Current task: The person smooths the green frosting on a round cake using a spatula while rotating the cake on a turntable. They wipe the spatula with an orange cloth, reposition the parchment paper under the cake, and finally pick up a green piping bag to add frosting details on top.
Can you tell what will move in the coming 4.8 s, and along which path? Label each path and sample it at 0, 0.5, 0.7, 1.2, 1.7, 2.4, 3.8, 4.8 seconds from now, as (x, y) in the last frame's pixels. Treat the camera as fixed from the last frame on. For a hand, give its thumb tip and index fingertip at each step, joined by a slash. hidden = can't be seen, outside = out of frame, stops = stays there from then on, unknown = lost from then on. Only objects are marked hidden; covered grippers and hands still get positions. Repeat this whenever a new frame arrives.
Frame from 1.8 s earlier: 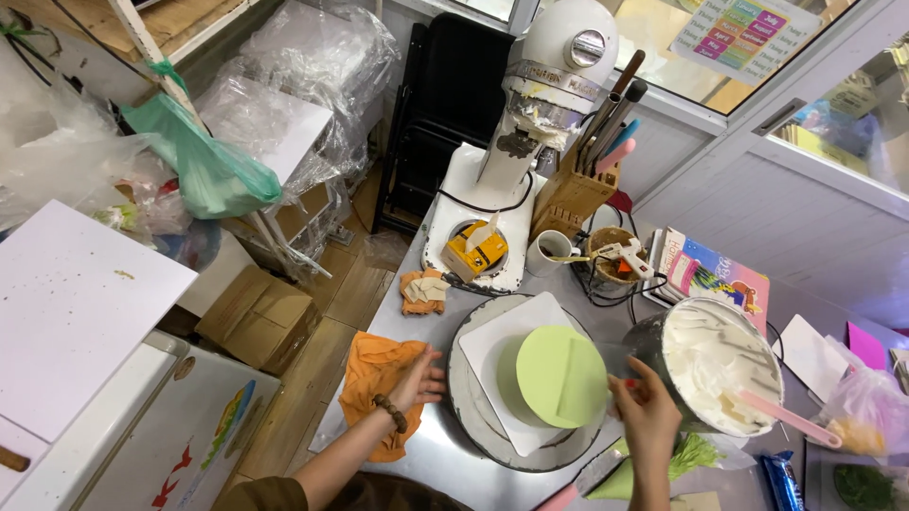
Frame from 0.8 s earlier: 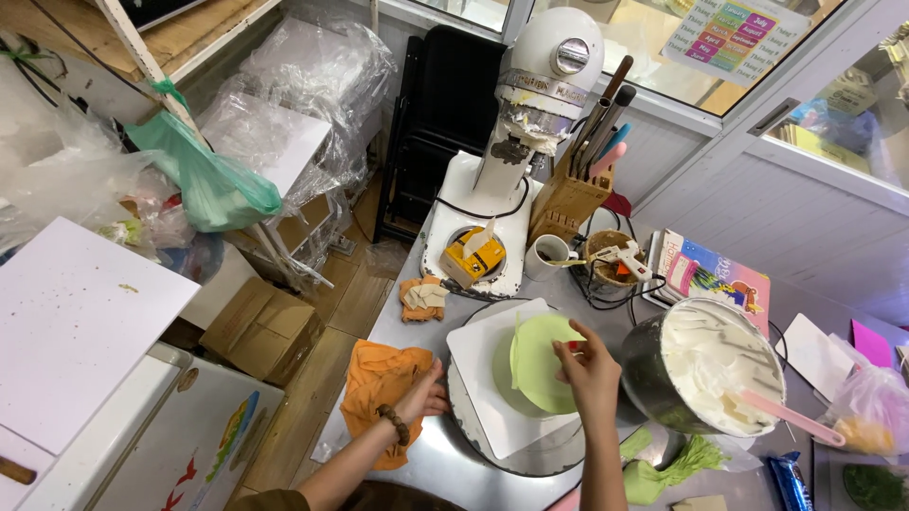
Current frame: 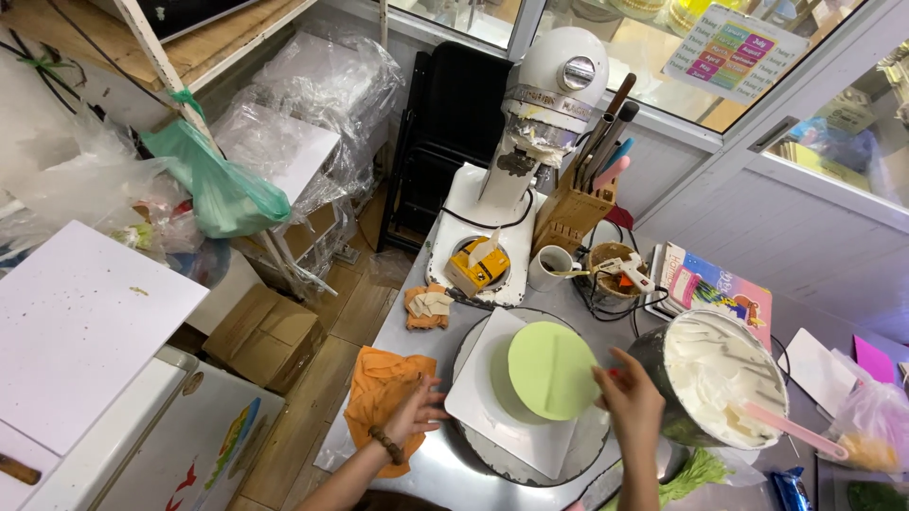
round green frosted cake: (548, 372) (544, 373) (540, 376) (539, 383) (533, 364) (542, 379) (538, 363) (518, 371)
clear plastic scraper: (577, 373) (563, 374) (623, 405) (596, 445) (590, 427) (601, 416) (669, 398) (591, 450)
left hand: (428, 380)/(440, 386) (441, 397)/(446, 409) (435, 391)/(445, 397) (442, 439)/(492, 465) (420, 417)/(450, 423) (380, 429)/(427, 401) (405, 438)/(445, 426) (439, 459)/(487, 452)
right hand: (590, 369)/(605, 346) (579, 364)/(594, 342) (636, 414)/(652, 395) (630, 447)/(629, 428) (617, 428)/(614, 402) (627, 414)/(627, 390) (679, 405)/(679, 384) (595, 491)/(594, 470)

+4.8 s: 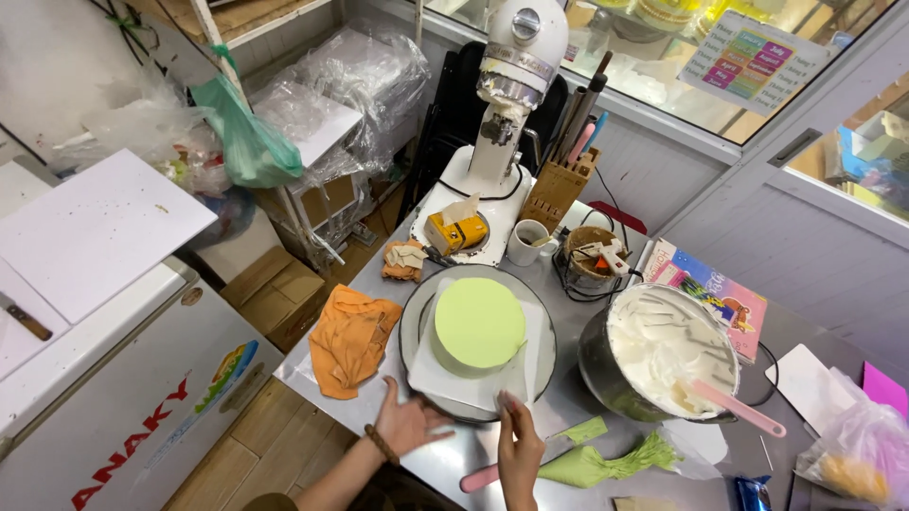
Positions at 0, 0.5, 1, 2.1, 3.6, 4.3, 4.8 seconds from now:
clear plastic scraper: (511, 376) (515, 388) (497, 376) (502, 380) outside outside (556, 500)
beige paper tissue: (646, 505) (646, 505) (646, 505) (646, 505) outside outside (584, 484)
left hand: (376, 369)/(427, 379) (378, 363)/(425, 374) (385, 364)/(446, 381) (359, 355)/(414, 353) outside outside (572, 476)/(579, 471)
right hand: (507, 411)/(511, 395) (503, 420)/(512, 407) (489, 413)/(494, 396) (493, 420)/(501, 408) outside outside (618, 509)/outside

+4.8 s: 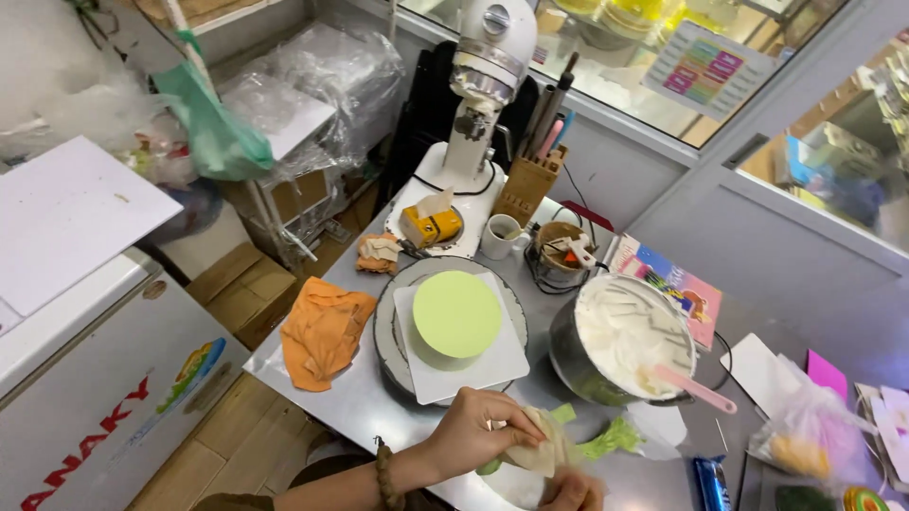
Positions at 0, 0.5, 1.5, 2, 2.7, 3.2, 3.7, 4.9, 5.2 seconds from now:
white square cake board: (459, 338) (459, 338) (442, 333) (445, 341) (454, 327) (447, 322) (443, 338) stops
clear plastic scraper: (523, 476) (519, 440) (513, 383) (505, 381) (502, 399) (501, 395) (473, 402) (503, 494) (503, 502)
beige paper tissue: (540, 444) (514, 465) (466, 429) (466, 429) (466, 429) (466, 429) (466, 429) (500, 458) (503, 481)
left hand: (531, 441)/(537, 435) (503, 460)/(508, 454) (365, 344)/(385, 352) (362, 365)/(392, 387) (357, 356)/(396, 373) (360, 363)/(401, 378) (348, 364)/(385, 363) (499, 422)/(499, 435) (513, 481)/(517, 461)

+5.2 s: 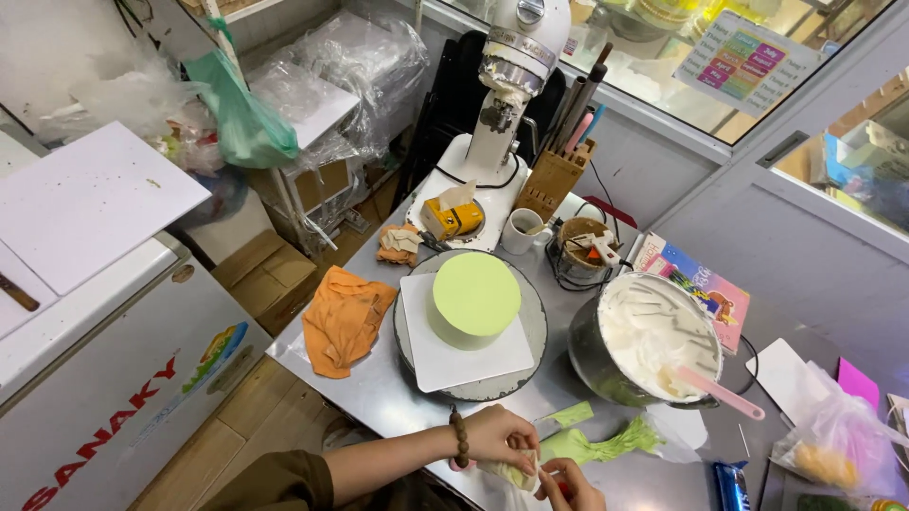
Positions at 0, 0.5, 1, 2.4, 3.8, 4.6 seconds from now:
round green frosted cake: (474, 297) (474, 297) (474, 297) (482, 304) (472, 290) (465, 281)
white square cake board: (464, 326) (464, 326) (464, 326) (460, 305) (450, 294) (442, 295)
round metal turntable: (469, 325) (469, 325) (469, 325) (453, 317) (448, 306) (446, 302)
clear plastic scraper: (514, 490) (539, 478) (586, 450) (491, 296) (597, 310) (450, 262)
beige paper tissue: (517, 470) (534, 441) (528, 470) (435, 375) stops
left hand: (527, 470)/(532, 450) (542, 423)/(540, 407) (540, 456)/(541, 439) (397, 300)/(397, 279) (385, 312)/(387, 320) (379, 282)/(383, 291)
right hand: (543, 476)/(546, 471) (565, 464)/(571, 460) (617, 466)/(623, 466) (497, 293)/(518, 286) (617, 330)/(619, 332) (468, 254)/(491, 247)

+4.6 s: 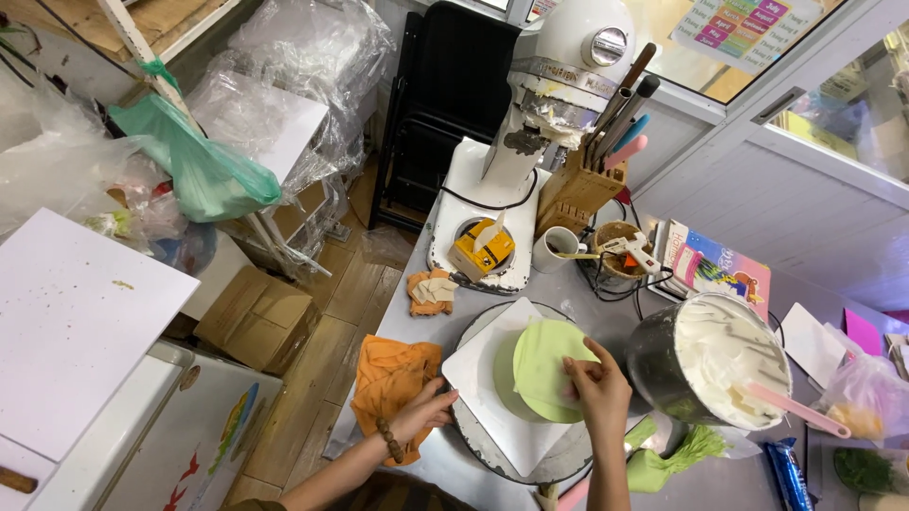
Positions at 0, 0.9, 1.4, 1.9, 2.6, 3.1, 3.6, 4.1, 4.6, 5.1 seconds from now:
round green frosted cake: (550, 370) (547, 370) (549, 379) (545, 385) (554, 394) (561, 396) (567, 389) (566, 392) (550, 384) (569, 391)
white square cake board: (523, 386) (529, 390) (532, 400) (533, 401) (546, 396) (547, 390) (544, 383) (542, 383) (537, 406) (546, 387)
clear plastic scraper: (544, 368) (567, 369) (543, 366) (537, 369) (556, 375) (557, 375) (647, 435) (579, 409) (575, 398) (607, 406)
left hand: (453, 390)/(443, 379) (438, 368)/(439, 368) (441, 369)/(443, 370) (442, 362)/(443, 359) (443, 369)/(441, 364) (441, 358)/(444, 345) (446, 385)/(445, 389) (435, 357)/(442, 383) (400, 319)/(423, 315) (404, 326)/(429, 326)
right hand: (568, 361)/(587, 341) (589, 370)/(607, 350) (571, 363)/(590, 341) (567, 367)/(586, 347) (579, 380)/(595, 359) (578, 379)/(595, 356) (673, 460)/(697, 438) (603, 428)/(610, 408) (603, 413)/(612, 394) (632, 419)/(641, 399)

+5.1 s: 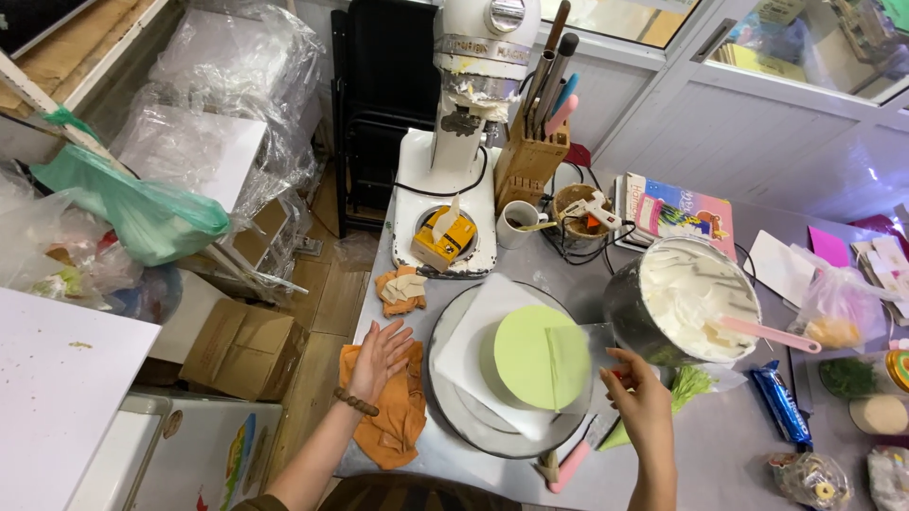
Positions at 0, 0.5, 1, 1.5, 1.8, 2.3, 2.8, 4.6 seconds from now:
round green frosted cake: (538, 358) (527, 362) (522, 363) (532, 370) (529, 357) (520, 351) (527, 360) (515, 349)
white square cake board: (516, 358) (523, 378) (519, 377) (523, 367) (505, 359) (510, 379) (515, 361) (505, 376)
clear plastic scraper: (579, 365) (539, 367) (635, 370) (595, 415) (566, 424) (546, 422) (542, 433) (535, 429)
left hand: (371, 324)/(401, 320) (417, 350)/(427, 362) (406, 337)/(421, 347) (420, 381)/(452, 414) (389, 355)/(435, 359) (391, 353)/(438, 353) (381, 350)/(425, 350) (395, 377)/(428, 362)
right hand: (603, 374)/(610, 353) (581, 377)/(584, 353) (643, 389)/(652, 369) (590, 454)/(600, 447) (564, 458)/(568, 447) (533, 456)/(537, 445) (528, 461)/(536, 452) (520, 463)/(526, 453)

